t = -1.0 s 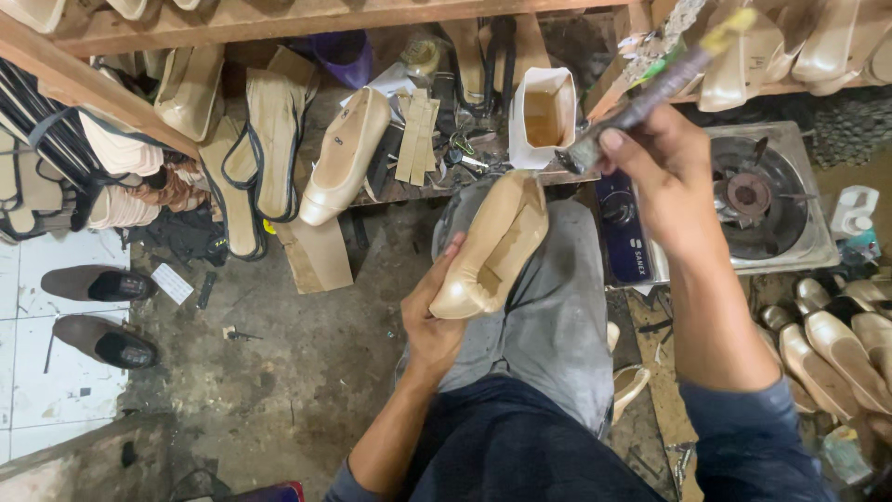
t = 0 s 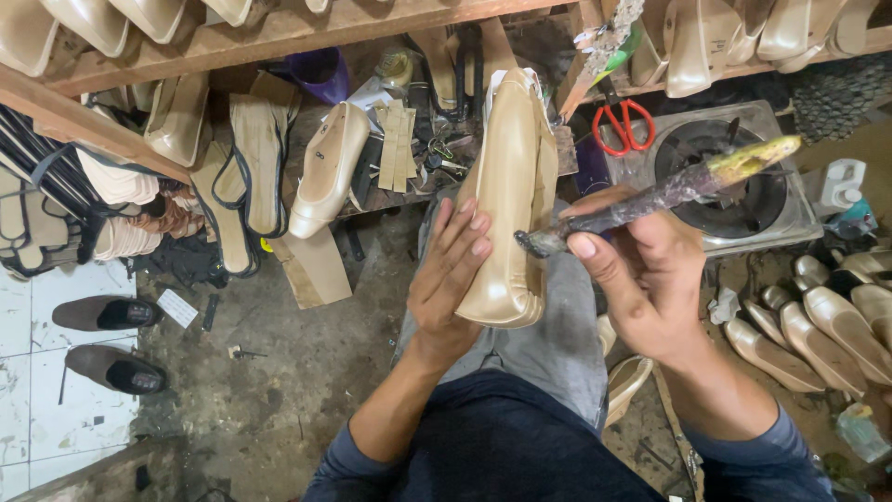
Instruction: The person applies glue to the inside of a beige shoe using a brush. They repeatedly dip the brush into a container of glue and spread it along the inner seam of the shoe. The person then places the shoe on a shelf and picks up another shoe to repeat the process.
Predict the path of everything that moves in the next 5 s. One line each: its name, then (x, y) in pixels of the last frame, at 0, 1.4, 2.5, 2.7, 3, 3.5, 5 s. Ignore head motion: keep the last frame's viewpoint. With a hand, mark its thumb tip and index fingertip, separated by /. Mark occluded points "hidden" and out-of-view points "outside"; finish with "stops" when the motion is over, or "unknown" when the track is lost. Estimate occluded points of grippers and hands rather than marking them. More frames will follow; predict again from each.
beige flat shoe: (510, 202) (518, 238) (507, 291) (505, 293) (504, 297) (505, 304) (509, 316)
glue brush with yellow-tipped handle: (658, 197) (650, 256) (624, 251) (621, 239) (621, 245) (598, 289) (564, 305)
left hand: (508, 269)/(491, 239) (505, 275)/(490, 217) (457, 262)/(467, 220) (458, 263)/(466, 221) (462, 265)/(471, 220) (460, 250)/(474, 222) (461, 247)/(478, 222)
right hand: (577, 236)/(578, 218) (554, 263)/(555, 244) (538, 237)/(552, 215) (537, 231)/(547, 207) (535, 231)/(547, 211) (551, 242)/(542, 225) (524, 268)/(518, 228)

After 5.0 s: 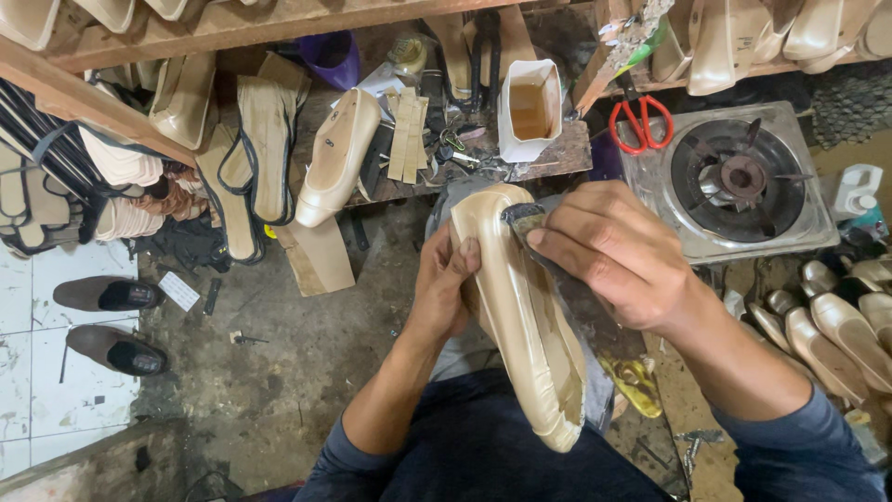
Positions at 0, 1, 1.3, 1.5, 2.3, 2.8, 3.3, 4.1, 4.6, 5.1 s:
beige flat shoe: (521, 315) (524, 335) (518, 331) (516, 324) (509, 312) (505, 310) (491, 299) (474, 269) (487, 278) (482, 277)
glue brush with yellow-tipped handle: (585, 310) (592, 312) (635, 175) (619, 151) (612, 149) (621, 206) (572, 84) (616, 154) (601, 190) (577, 229)
left hand: (475, 244)/(492, 217) (471, 236)/(497, 236) (474, 248)/(500, 230) (476, 254)/(502, 223) (484, 258)/(497, 218) (468, 250)/(489, 215) (424, 242)/(466, 219) (429, 234)/(457, 200) (441, 249)/(458, 205) (441, 250)/(454, 202)
right hand: (545, 270)/(540, 229) (560, 282)/(549, 237) (555, 232)/(555, 214) (571, 219)/(566, 212) (574, 201)/(566, 191) (554, 223)/(556, 204) (557, 108)/(568, 98) (548, 179)/(553, 160) (542, 188)/(548, 170) (536, 203)/(533, 179)

